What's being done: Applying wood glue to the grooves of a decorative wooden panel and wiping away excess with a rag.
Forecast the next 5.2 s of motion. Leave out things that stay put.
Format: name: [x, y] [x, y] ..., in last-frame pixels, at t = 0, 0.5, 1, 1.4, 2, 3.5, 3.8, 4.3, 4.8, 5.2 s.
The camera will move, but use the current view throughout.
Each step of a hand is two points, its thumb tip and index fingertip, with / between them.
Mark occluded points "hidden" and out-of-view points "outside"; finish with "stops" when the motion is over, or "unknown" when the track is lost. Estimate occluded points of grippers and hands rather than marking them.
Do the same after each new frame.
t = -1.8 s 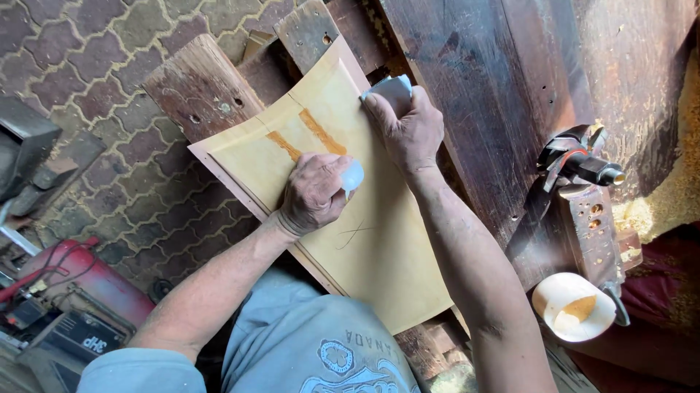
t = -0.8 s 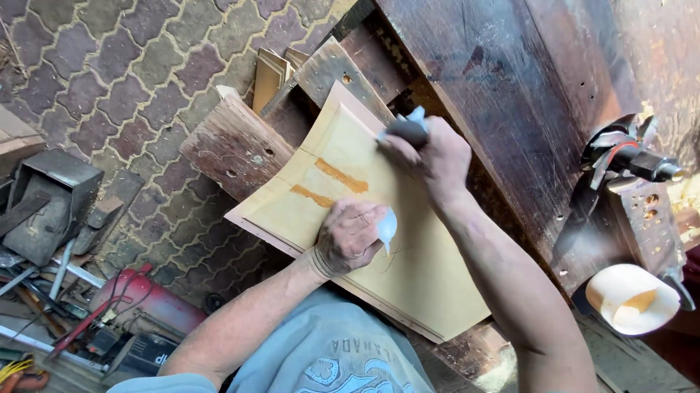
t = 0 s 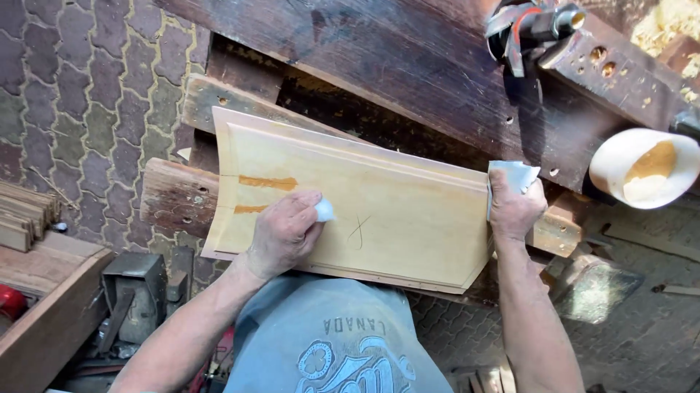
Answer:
small white glue bottle: [324, 211] [317, 195] [308, 182] [288, 181] [251, 177] [325, 186] [333, 188] [351, 192] [367, 194] [351, 191]
folded light blue rag: [511, 180] [492, 187] [498, 191] [500, 192] [499, 190] [468, 186] [470, 187] [477, 193] stops
curved pale wooden panel: [352, 207] [341, 221] [349, 222] [354, 224] [360, 222] [297, 222] [311, 223] [320, 225] [324, 227] [325, 229]
left hand: [319, 220]/[319, 210] [315, 208]/[308, 205] [306, 196]/[296, 201] [286, 196]/[278, 198] [253, 192]/[244, 192] [322, 200]/[316, 191] [331, 201]/[325, 194] [344, 205]/[336, 206] [361, 208]/[351, 211] [345, 204]/[338, 207]
right hand: [486, 171]/[505, 174] [469, 183]/[495, 189] [476, 186]/[499, 193] [477, 189]/[499, 194] [478, 189]/[499, 196] [455, 180]/[475, 181] [460, 182]/[475, 184] [463, 184]/[484, 186] [466, 185]/[482, 191] [465, 188]/[482, 194]

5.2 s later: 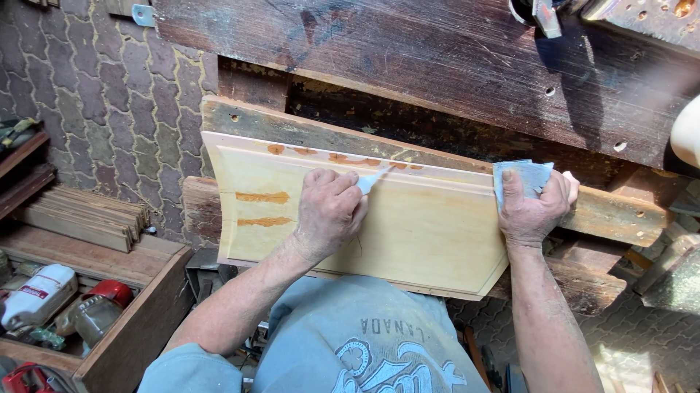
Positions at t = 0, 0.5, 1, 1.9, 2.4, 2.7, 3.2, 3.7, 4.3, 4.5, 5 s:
small white glue bottle: [367, 182] [340, 181] [352, 185] [392, 183] [385, 183] [379, 185] [437, 198] [456, 199] [414, 198] [417, 199] [458, 194]
folded light blue rag: [522, 180] [518, 178] [517, 176] [519, 174] [528, 174] [546, 183] [566, 209] [590, 257] [570, 281] [552, 284] [552, 284]
curved pale wooden panel: [359, 221] [356, 217] [356, 216] [356, 215] [354, 214] [353, 213] [365, 214] [370, 217] [369, 219] [347, 210] [347, 210]
left hand: [363, 197]/[354, 200] [336, 195]/[329, 198] [346, 198]/[339, 200] [386, 196]/[379, 201] [381, 198]/[372, 204] [372, 197]/[365, 202] [427, 212]/[422, 211] [443, 211]/[440, 215] [403, 211]/[399, 214] [406, 209]/[403, 214] [443, 209]/[440, 211]
right hand: [502, 172]/[525, 178] [501, 173]/[524, 182] [501, 172]/[523, 179] [499, 167]/[523, 170] [516, 165]/[531, 169] [555, 176]/[550, 174] [554, 202]/[574, 210] [577, 240]/[580, 254] [549, 276]/[602, 268] [596, 271]/[635, 266] [693, 150]/outside

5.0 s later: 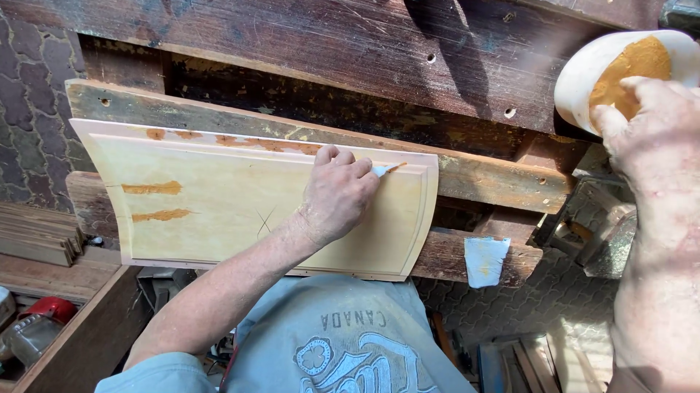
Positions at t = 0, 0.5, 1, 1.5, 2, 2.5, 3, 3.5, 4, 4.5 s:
small white glue bottle: [378, 171] [379, 172] [290, 187] [286, 190] [279, 188] [277, 191] [266, 192] [259, 194] [224, 204] [192, 211]
left hand: [365, 188]/[361, 191] [364, 182]/[360, 188] [293, 199]/[284, 189] [289, 200]/[277, 199] [285, 197]/[273, 198] [283, 200]/[272, 196] [275, 199]/[262, 192] [268, 204]/[255, 198] [234, 210]/[219, 203] [201, 216]/[188, 216]
right hand: [603, 113]/[623, 93] [609, 113]/[615, 108] [422, 164]/[425, 163] [400, 167]/[402, 160] [440, 202]/[464, 176] [322, 219]/[342, 167] [516, 226]/[533, 217] [605, 158]/[607, 148] [496, 110]/[500, 111] [194, 139]/[187, 137]

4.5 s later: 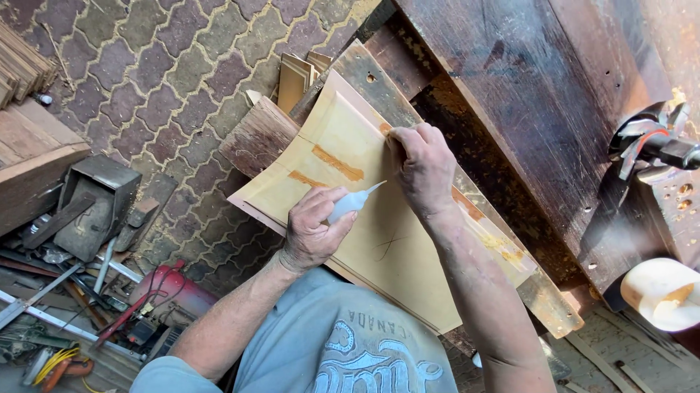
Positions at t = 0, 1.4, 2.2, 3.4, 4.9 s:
small white glue bottle: [348, 205] [386, 205] [388, 208] [391, 204] [366, 226]
left hand: [353, 214]/[343, 208] [392, 211]/[386, 200] [391, 216]/[384, 209] [392, 212]/[387, 192] [368, 233]/[364, 212]
right hand: [391, 145]/[392, 141] [697, 315]/[699, 310] [476, 220]/[484, 214] [381, 228]/[438, 191] [368, 224]/[408, 178]

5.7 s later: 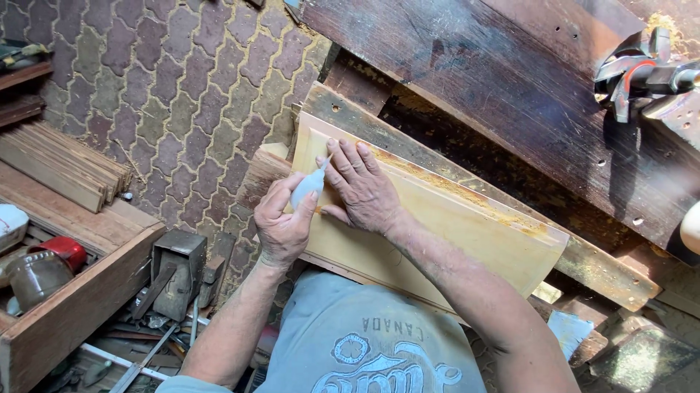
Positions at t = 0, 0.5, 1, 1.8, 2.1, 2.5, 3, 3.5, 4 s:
small white glue bottle: [308, 188] [336, 177] [354, 168] [378, 178] [390, 185] [413, 192] [475, 217] [506, 226] [482, 221]
left hand: [314, 192]/[305, 178] [337, 187]/[329, 179] [352, 182]/[345, 178] [374, 190]/[367, 189] [386, 197]/[379, 196] [407, 205]/[399, 205] [467, 228]/[461, 227] [492, 236]/[488, 237] [471, 232]/[470, 232]
right hand: [321, 209]/[326, 154] [385, 230]/[422, 188] [401, 247]/[431, 216] [406, 247]/[436, 219] [407, 247]/[436, 219] [415, 247]/[442, 220] [467, 261]/[508, 243] stops

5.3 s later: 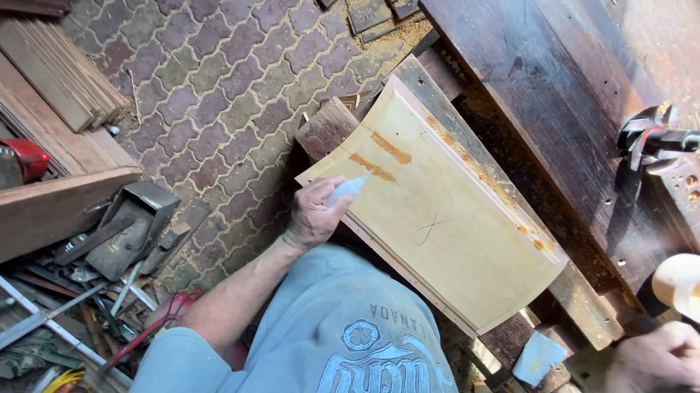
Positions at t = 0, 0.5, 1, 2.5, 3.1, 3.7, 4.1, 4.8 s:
small white glue bottle: [345, 192] [304, 166] [291, 177] [270, 161] [283, 154] [335, 129] [330, 125] [319, 130]
curved pale wooden panel: [432, 213] [432, 213] [432, 213] [409, 194] [413, 176] [450, 176] stops
left hand: [350, 197]/[345, 183] [306, 165]/[302, 155] [294, 177]/[288, 168] [268, 163]/[274, 153] [281, 154]/[286, 148] [336, 132]/[324, 135] [330, 130]/[321, 134] [320, 133]/[309, 136]

